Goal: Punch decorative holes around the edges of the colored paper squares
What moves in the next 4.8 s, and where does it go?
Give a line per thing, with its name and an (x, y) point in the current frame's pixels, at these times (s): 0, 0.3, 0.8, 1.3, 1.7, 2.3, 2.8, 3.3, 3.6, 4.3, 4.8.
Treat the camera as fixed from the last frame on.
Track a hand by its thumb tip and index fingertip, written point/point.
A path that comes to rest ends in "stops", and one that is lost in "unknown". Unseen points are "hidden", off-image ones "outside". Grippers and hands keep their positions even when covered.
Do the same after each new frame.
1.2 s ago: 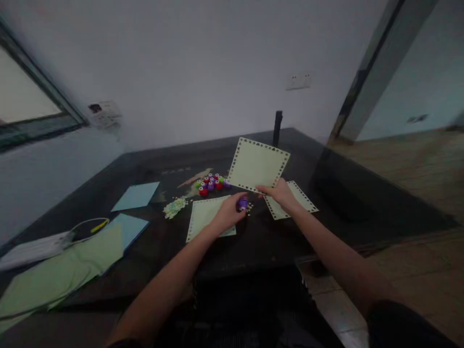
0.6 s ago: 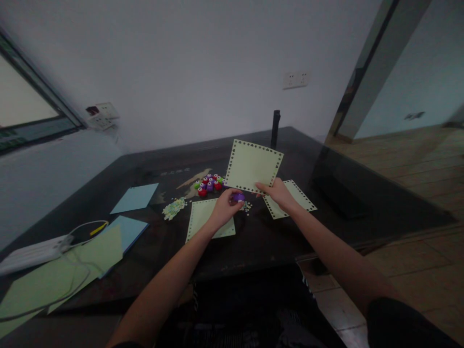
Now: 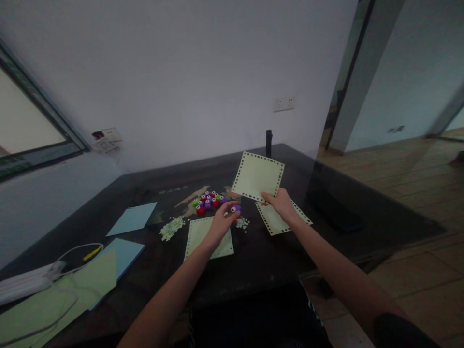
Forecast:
light green punched paper square: (258, 178) (283, 171) (297, 172) (295, 173) (279, 185) (269, 195) (273, 200) (282, 208) (282, 209) stops
purple craft punch: (236, 209) (238, 191) (257, 188) (258, 186) hidden hidden hidden (260, 187) stops
left hand: (240, 211)/(238, 204) (242, 196)/(241, 186) (258, 191)/(259, 187) (260, 190)/(259, 183) (252, 193)/(256, 196) (252, 210)/(251, 210) (259, 214)/(259, 212) (267, 219)/(269, 220) (267, 222)/(269, 222) (270, 226)/(271, 224) (269, 227)/(270, 224)
right hand: (260, 193)/(260, 190) (284, 187)/(284, 183) (297, 186)/(296, 184) (296, 188)/(294, 186) (286, 198)/(284, 197) (286, 196)/(287, 195) (290, 197)/(290, 192) (299, 205)/(293, 194) (300, 208)/(292, 196) (301, 209)/(293, 200) (300, 210)/(292, 201)

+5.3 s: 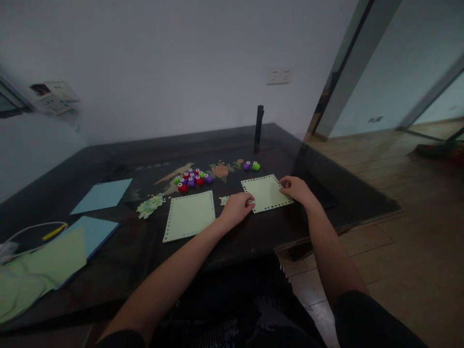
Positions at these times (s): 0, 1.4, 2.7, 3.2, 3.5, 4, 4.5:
light green punched paper square: (190, 215) (190, 215) (190, 215) (189, 213) (189, 212) (179, 185) (182, 179)
left hand: (253, 205)/(255, 202) (187, 208)/(185, 196) (187, 209)/(185, 197) (185, 206)/(189, 204) (183, 216)/(184, 218) (175, 188)/(178, 191) (182, 193)/(183, 198)
right hand: (282, 190)/(280, 185) (204, 207)/(206, 191) (207, 205)/(207, 190) (207, 205)/(207, 190) (207, 203)/(208, 187) (207, 183)/(210, 178) (207, 181)/(212, 184)

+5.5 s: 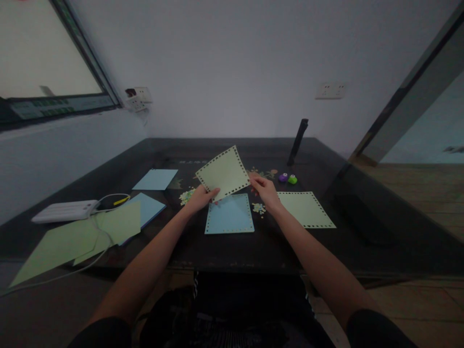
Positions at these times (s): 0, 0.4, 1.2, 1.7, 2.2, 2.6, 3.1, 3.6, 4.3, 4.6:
light green punched paper square: (223, 175) (199, 162) (209, 168) (221, 167) (242, 167) (242, 168) (244, 169) (245, 167) (247, 167) (249, 168)
lime green craft punch: (239, 178) (239, 178) (250, 175) (258, 174) (263, 189) (261, 191) stops
left hand: (219, 190)/(218, 193) (207, 179)/(208, 182) (215, 185)/(216, 188) (229, 188)/(229, 188) (249, 192)/(249, 194) (248, 192)/(247, 195) (249, 194)/(249, 196) (249, 193)/(249, 196) (251, 195)/(250, 199) (251, 197)/(249, 206)
right hand: (250, 180)/(248, 182) (247, 182)/(244, 186) (233, 175)/(239, 178) (260, 167)/(257, 172) (267, 187)/(267, 185) (264, 191)/(266, 186) (262, 193)/(264, 188) (260, 195)/(262, 189) (258, 197)/(262, 190) (258, 198)/(259, 194)

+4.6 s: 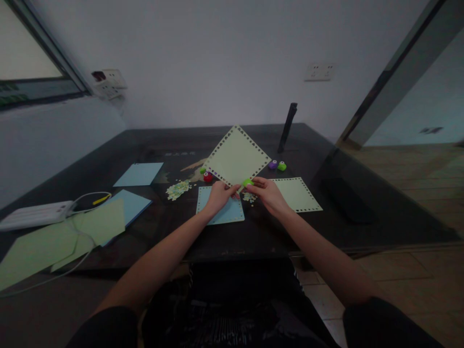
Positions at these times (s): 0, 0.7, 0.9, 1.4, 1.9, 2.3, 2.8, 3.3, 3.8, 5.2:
right hand: (246, 187)/(247, 182) (245, 187)/(247, 185) (245, 186)/(246, 185) (244, 187)/(247, 185) (244, 187)/(248, 187) (245, 186)/(248, 187) (246, 186)/(249, 187) (248, 184)/(251, 186) (247, 186)/(250, 186) (256, 176)/(252, 180)

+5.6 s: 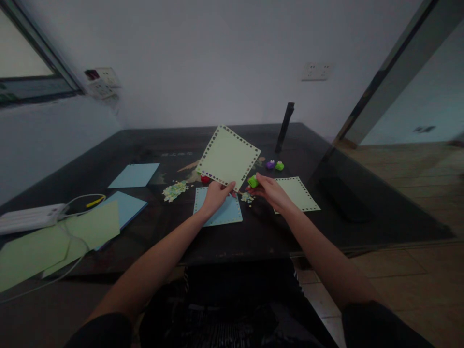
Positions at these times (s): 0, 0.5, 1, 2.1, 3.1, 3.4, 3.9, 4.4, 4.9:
light green punched paper square: (228, 158) (229, 158) (228, 158) (230, 164) (243, 172) (246, 171) (250, 174) (273, 166) (291, 187)
lime green craft punch: (253, 182) (251, 185) (253, 182) (263, 165) hidden hidden hidden hidden (272, 161)
left hand: (234, 183)/(236, 191) (235, 183)/(236, 192) (234, 183)/(235, 192) (235, 187)/(234, 193) (237, 192)/(235, 196) (239, 192)/(235, 195) (235, 184)/(232, 187) (253, 172)/(252, 165) (270, 195)/(272, 193)
right hand: (255, 173)/(251, 183) (251, 179)/(252, 186) (252, 177)/(252, 181) (259, 167)/(261, 165) (263, 157)/(259, 165) (273, 160)/(268, 167) (270, 174)/(271, 174) (294, 169)/(296, 166) (307, 186)/(307, 182)

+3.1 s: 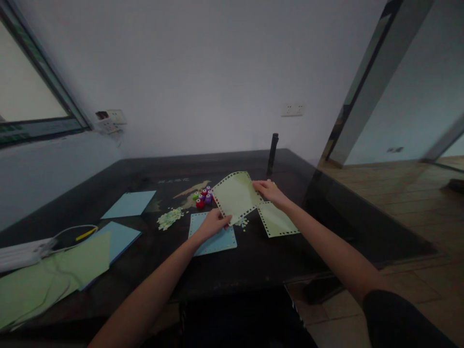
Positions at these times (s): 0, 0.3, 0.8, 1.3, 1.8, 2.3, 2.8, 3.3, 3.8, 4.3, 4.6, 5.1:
light green punched paper square: (236, 197) (239, 196) (243, 199) (263, 191) (282, 210) (282, 215) stops
left hand: (231, 217)/(229, 221) (233, 218)/(230, 221) (228, 209)/(226, 213) (245, 198)/(244, 190) (263, 218)/(265, 217) (263, 221)/(267, 219) (264, 222)/(267, 220) stops
right hand: (253, 182)/(251, 190) (262, 186)/(259, 191) (261, 198)/(262, 198) (281, 193)/(283, 189) (297, 208)/(297, 204) (296, 213)/(296, 208) (296, 214)/(295, 209) (296, 215)/(295, 209) (296, 215)/(294, 207) (297, 215)/(295, 210) stops

